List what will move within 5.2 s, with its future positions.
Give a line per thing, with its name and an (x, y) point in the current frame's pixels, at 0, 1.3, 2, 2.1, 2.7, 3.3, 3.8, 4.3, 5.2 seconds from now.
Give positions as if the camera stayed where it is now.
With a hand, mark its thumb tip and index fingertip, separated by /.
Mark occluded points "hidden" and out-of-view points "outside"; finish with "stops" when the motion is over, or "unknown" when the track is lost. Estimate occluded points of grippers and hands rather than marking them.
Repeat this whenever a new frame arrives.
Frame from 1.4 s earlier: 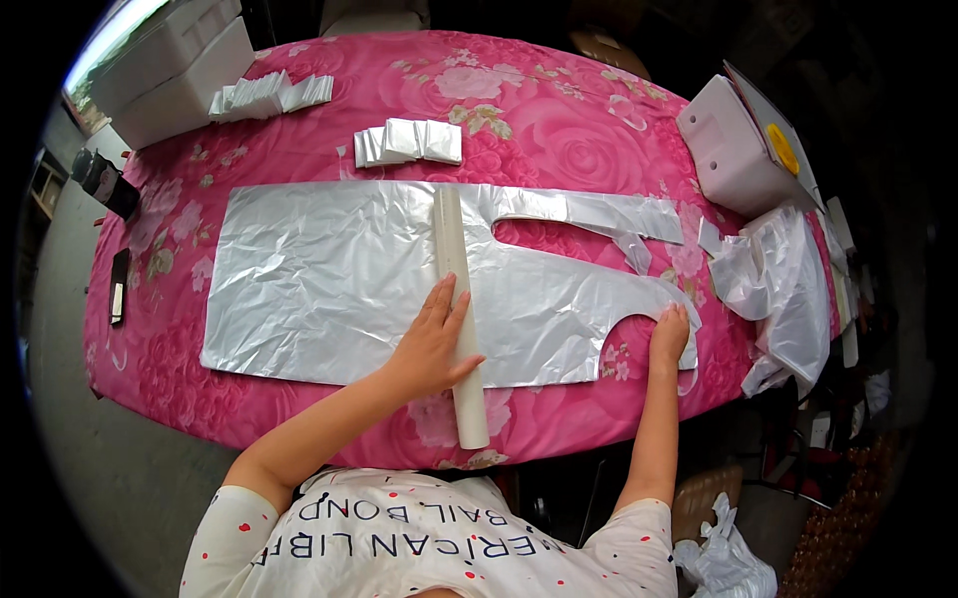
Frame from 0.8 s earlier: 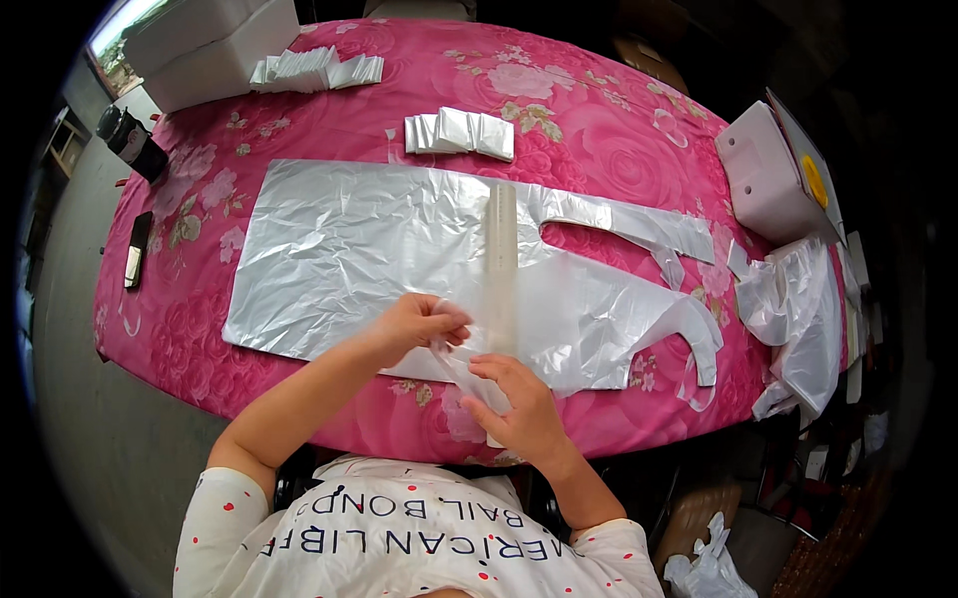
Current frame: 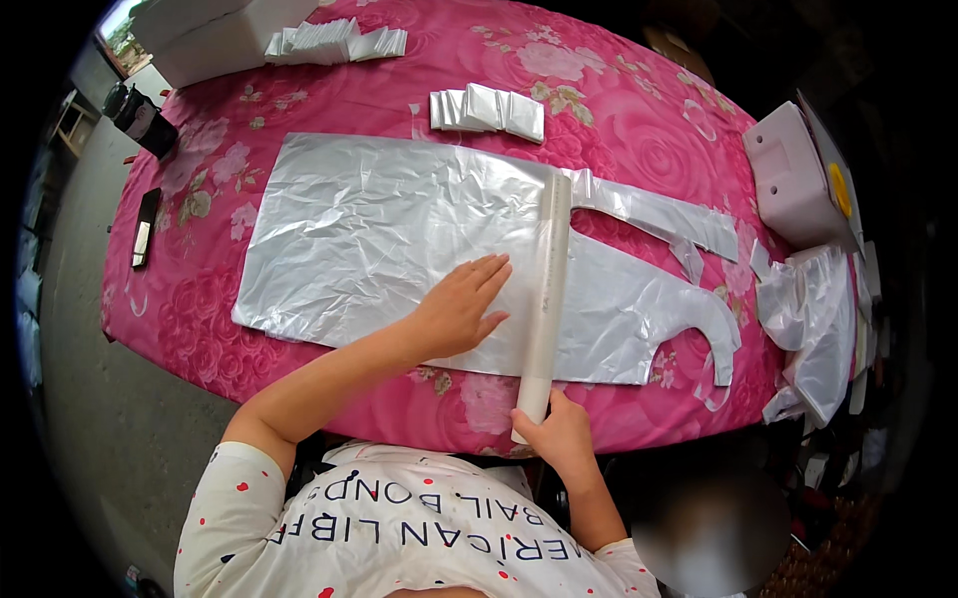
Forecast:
cream plastic rolling tube: (545, 303) (540, 299) (540, 299) (540, 299) (500, 299) (305, 275) (288, 261) (342, 251) (371, 284)
thin white plastic apron: (412, 254) (436, 251) (408, 234) (410, 236) (386, 250) (312, 249) (299, 220) (359, 205) (384, 248)
left hand: (494, 311)/(505, 267) (521, 337)/(528, 286) (524, 328)/(530, 281) (520, 325)/(533, 282) (438, 176)/(458, 194) (251, 341)/(254, 325) (302, 377)/(301, 335) (345, 393)/(379, 362) (341, 328)/(391, 351)
right hand: (514, 412)/(537, 401) (755, 177)/(746, 156) (354, 307)/(348, 253) (452, 309)/(453, 259) (495, 348)/(492, 290) (314, 294)/(299, 257) (269, 243)/(306, 213) (324, 244)/(335, 228) (351, 296)/(364, 286)

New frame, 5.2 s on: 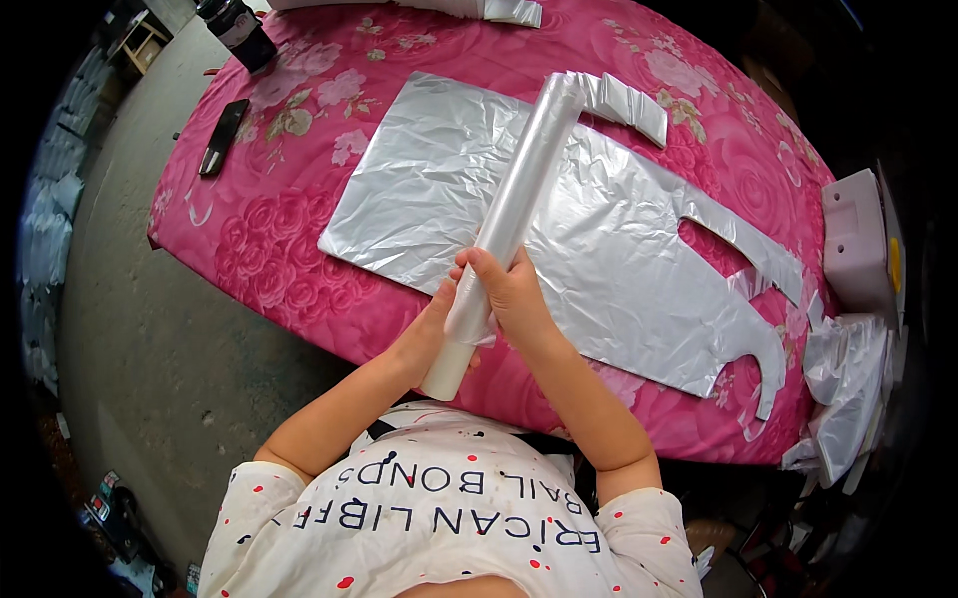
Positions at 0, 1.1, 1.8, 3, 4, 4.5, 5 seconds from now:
cream plastic rolling tube: (498, 239) (469, 314) (416, 385) (557, 241) (563, 203) (578, 189) (578, 189)
thin white plastic apron: (513, 206) (492, 289) (603, 253) (552, 274) (553, 280) (546, 296) (546, 304)
left hand: (451, 278)/(489, 313) (413, 381)/(442, 386) (326, 434)/(347, 415) (533, 394)/(549, 323) (524, 416)/(558, 359) (494, 388)/(516, 378) (504, 363)/(545, 308)
right hand: (473, 247)/(479, 240) (576, 209)/(575, 212) (691, 206)/(686, 212) (592, 257)/(606, 224) (603, 225)/(604, 190) (569, 328)/(549, 306) (561, 316)/(551, 293)

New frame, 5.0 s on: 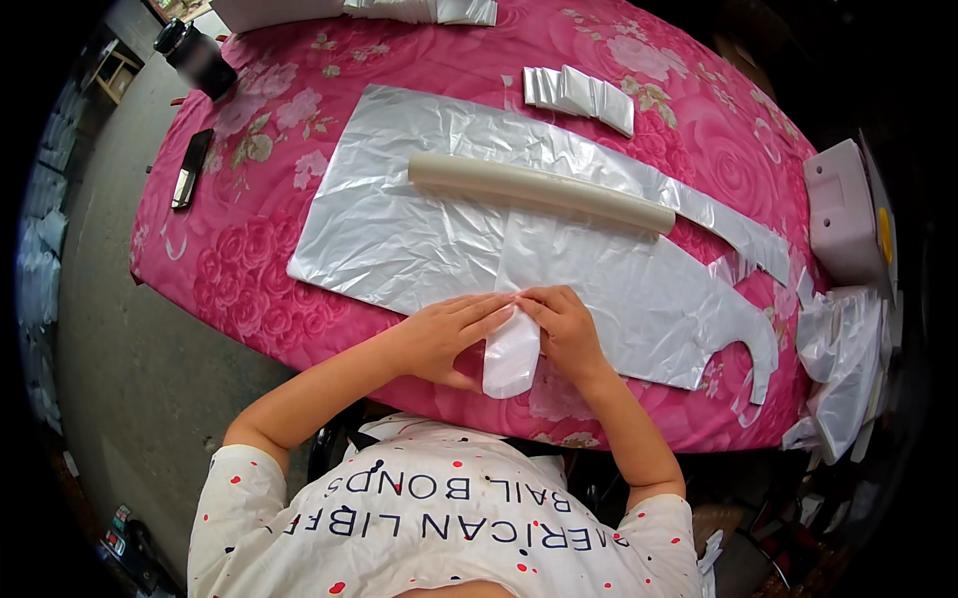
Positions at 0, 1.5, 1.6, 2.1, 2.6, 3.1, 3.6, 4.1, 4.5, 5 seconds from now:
thin white plastic apron: (516, 311) (531, 255) (527, 276) (516, 267) (525, 267) (521, 280) (450, 348) (387, 406) (613, 114) (595, 113)
left hand: (480, 373)/(515, 316) (497, 302)/(520, 269) (495, 321)/(523, 290) (493, 283)/(487, 237) (524, 294)/(515, 228) (541, 312)/(519, 229) (391, 403)/(407, 412) (390, 415)/(387, 410) (419, 228)/(421, 188) (546, 78)/(525, 97)
right hand: (534, 321)/(521, 299) (552, 281)/(535, 256) (547, 295)/(530, 276) (537, 276)/(534, 278) (531, 254)/(541, 275) (542, 284)/(557, 266) (419, 297)/(431, 248) (391, 386)/(382, 368) (618, 127)/(618, 125) (587, 105)/(600, 112)

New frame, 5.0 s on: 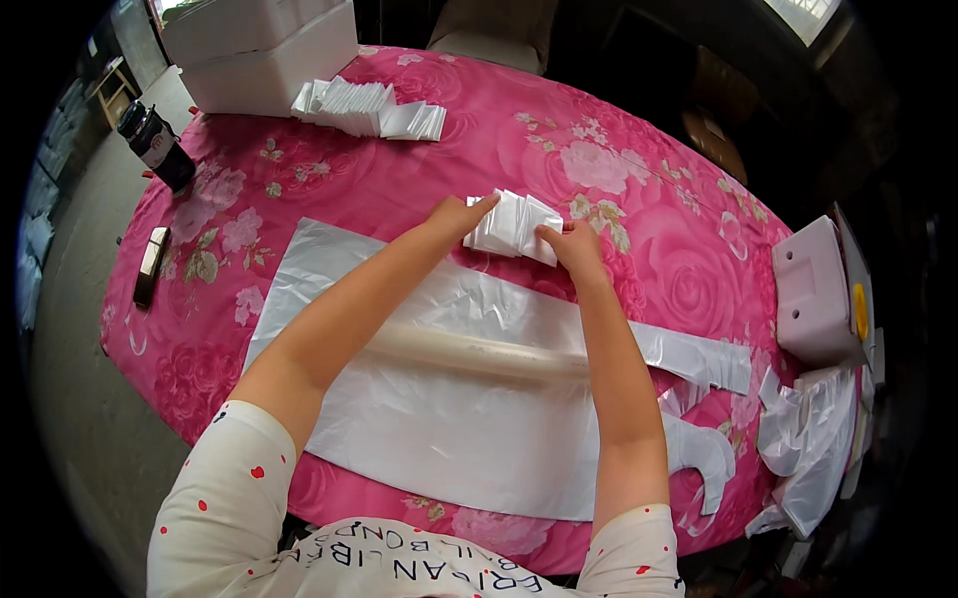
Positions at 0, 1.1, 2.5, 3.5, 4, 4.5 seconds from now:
cream plastic rolling tube: (479, 356) (479, 356) (479, 356) (479, 356) (521, 343) (491, 420)
small stack of folded white aprons: (512, 226) (469, 397) (278, 129) (264, 130) stops
left hand: (494, 199)/(473, 216) (471, 421)/(467, 364) (280, 132)/(273, 137) (290, 183)/(259, 154) (435, 450)/(443, 401) (504, 475)/(499, 407)
right hand: (536, 229)/(551, 232) (463, 416)/(470, 378) (357, 458)/(354, 439) (395, 449)/(388, 428) (577, 402)/(594, 371) (563, 460)/(589, 429)

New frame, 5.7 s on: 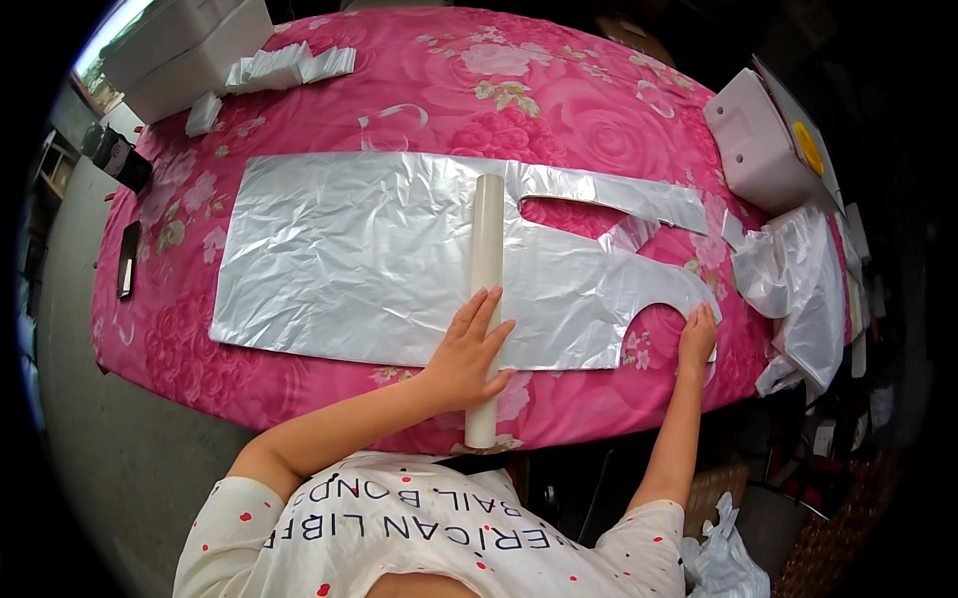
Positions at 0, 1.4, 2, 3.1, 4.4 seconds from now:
thin white plastic apron: (434, 262) (409, 295) (395, 273) (399, 262) (377, 252)
left hand: (508, 371)/(511, 324) (378, 302)/(361, 313) (294, 277)/(287, 284) (473, 320)/(477, 274) (479, 320)/(484, 272)
right hand: (692, 312)/(700, 303) (549, 303)/(550, 304) (476, 403)/(504, 405) (497, 279)/(508, 303) (266, 290)/(267, 247)

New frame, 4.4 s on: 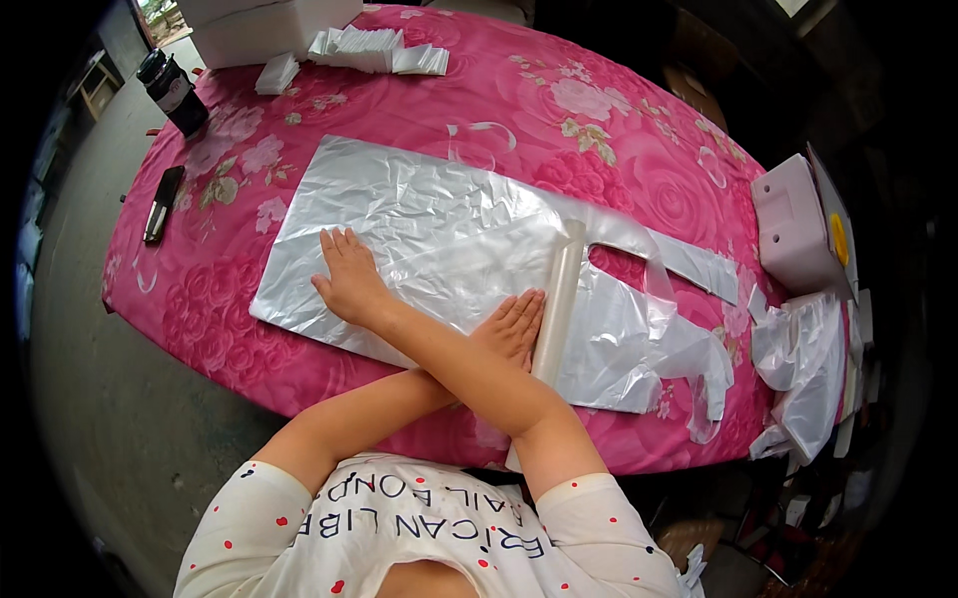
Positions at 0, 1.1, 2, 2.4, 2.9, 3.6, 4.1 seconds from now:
cream plastic rolling tube: (551, 341) (452, 309) (316, 255) (349, 258) (408, 277) (399, 327) (376, 383)
thin white plastic apron: (434, 262) (411, 271) (307, 225) (345, 214) (416, 235) (416, 293) (402, 353)
left hand: (528, 348)/(542, 305) (376, 207)/(396, 214) (310, 372)/(275, 332) (311, 391)/(353, 362) (364, 418)/(403, 399) (371, 392)/(376, 392) (335, 435)/(357, 448)
right hand: (320, 277)/(328, 233) (379, 400)/(355, 359) (294, 263)/(319, 216) (324, 243)/(324, 222) (371, 288)/(380, 258) (391, 302)/(397, 289) (472, 255)/(475, 262)

